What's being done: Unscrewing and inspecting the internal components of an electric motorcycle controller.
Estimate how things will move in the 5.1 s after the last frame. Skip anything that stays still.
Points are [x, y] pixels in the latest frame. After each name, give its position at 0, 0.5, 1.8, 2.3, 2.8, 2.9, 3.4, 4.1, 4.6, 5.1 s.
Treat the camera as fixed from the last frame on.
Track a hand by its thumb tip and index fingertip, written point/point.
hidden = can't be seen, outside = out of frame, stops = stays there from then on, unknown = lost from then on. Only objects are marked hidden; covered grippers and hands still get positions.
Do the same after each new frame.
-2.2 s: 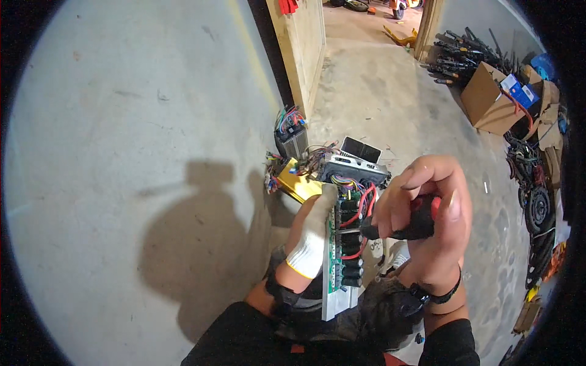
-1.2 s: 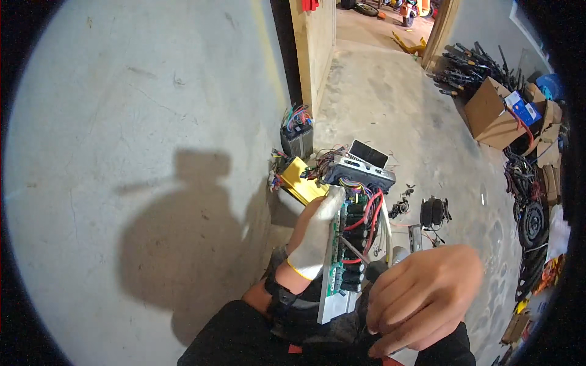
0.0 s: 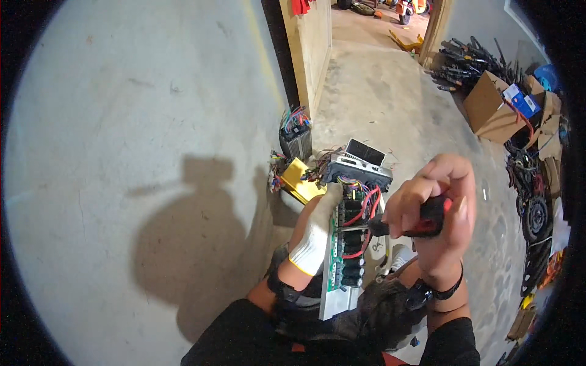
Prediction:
controller circuit board with wires and end plate: [348, 233] [349, 235] [344, 232] hidden hidden hidden hidden [333, 192] [337, 211] [337, 222]
red and black screwdriver: [403, 222] [377, 258] [431, 166] hidden hidden hidden hidden hidden [426, 204] [388, 217]
small screw: hidden hidden hidden hidden hidden hidden hidden hidden [416, 164] [370, 205]
left hand: [332, 185]/[359, 186] [341, 191]/[361, 189] [315, 181]/[348, 182] unknown
right hand: [463, 190]/[417, 185] [399, 330]/[384, 333] [431, 130]/[428, 140] [353, 236]/[358, 234] [368, 229]/[372, 230] [365, 229]/[371, 227] [360, 235]/[362, 232] [384, 213]/[381, 212] [417, 173]/[413, 169] [372, 208]/[372, 205]

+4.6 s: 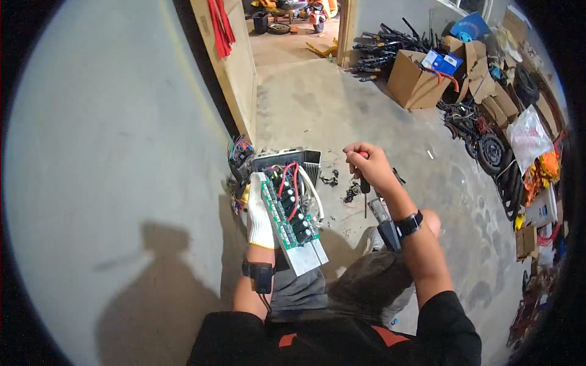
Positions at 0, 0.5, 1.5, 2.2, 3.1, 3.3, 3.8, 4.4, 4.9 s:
red and black screwdriver: [364, 178] [331, 198] [310, 227] [305, 229] [306, 230] [306, 230] hidden hidden hidden
small screw: [344, 150] [313, 194] [292, 225] stops
left hand: [253, 175]/[275, 169] [267, 176]/[296, 176] [270, 178]/[294, 175] [275, 178]/[293, 177] stops
right hand: [347, 157]/[343, 155] [315, 196]/[315, 194] [299, 230]/[297, 224] stops

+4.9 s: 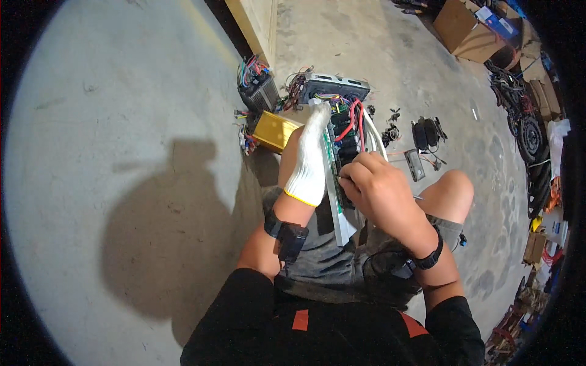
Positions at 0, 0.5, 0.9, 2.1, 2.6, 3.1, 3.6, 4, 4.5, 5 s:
left hand: [316, 110]/[334, 106] [315, 108]/[334, 106] [317, 105]/[338, 103] [313, 105]/[335, 108] [311, 109]/[330, 105] [311, 108]/[330, 105] [312, 107]/[333, 105] [313, 105]/[336, 103] [304, 101]/[332, 93] [305, 102]/[333, 94]
right hand: [346, 183]/[348, 176] [342, 183]/[346, 176] [344, 180]/[350, 180] [342, 187]/[347, 180] [345, 186]/[346, 177] [344, 188]/[345, 177] [348, 187]/[350, 184] [347, 186]/[352, 180] [350, 198]/[351, 189] [348, 198]/[349, 192]

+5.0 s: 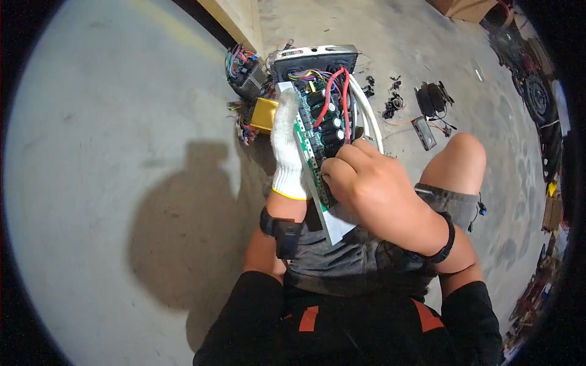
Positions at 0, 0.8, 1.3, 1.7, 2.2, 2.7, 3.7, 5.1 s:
controller circuit board with wires and end plate: [325, 135] [331, 130] [334, 129] stops
left hand: [280, 86]/[312, 70] [299, 86]/[326, 79] [298, 88]/[324, 86] [298, 87]/[325, 86] [298, 87]/[322, 86] [299, 88]/[327, 86] [303, 89]/[323, 81] [302, 88]/[323, 82]
right hand: [342, 184]/[342, 178] [337, 173]/[337, 164] [339, 172]/[338, 163] [338, 173]/[340, 166] [342, 173]/[345, 172] [339, 175]/[338, 165] [340, 173]/[340, 165] [345, 179]/[345, 174]

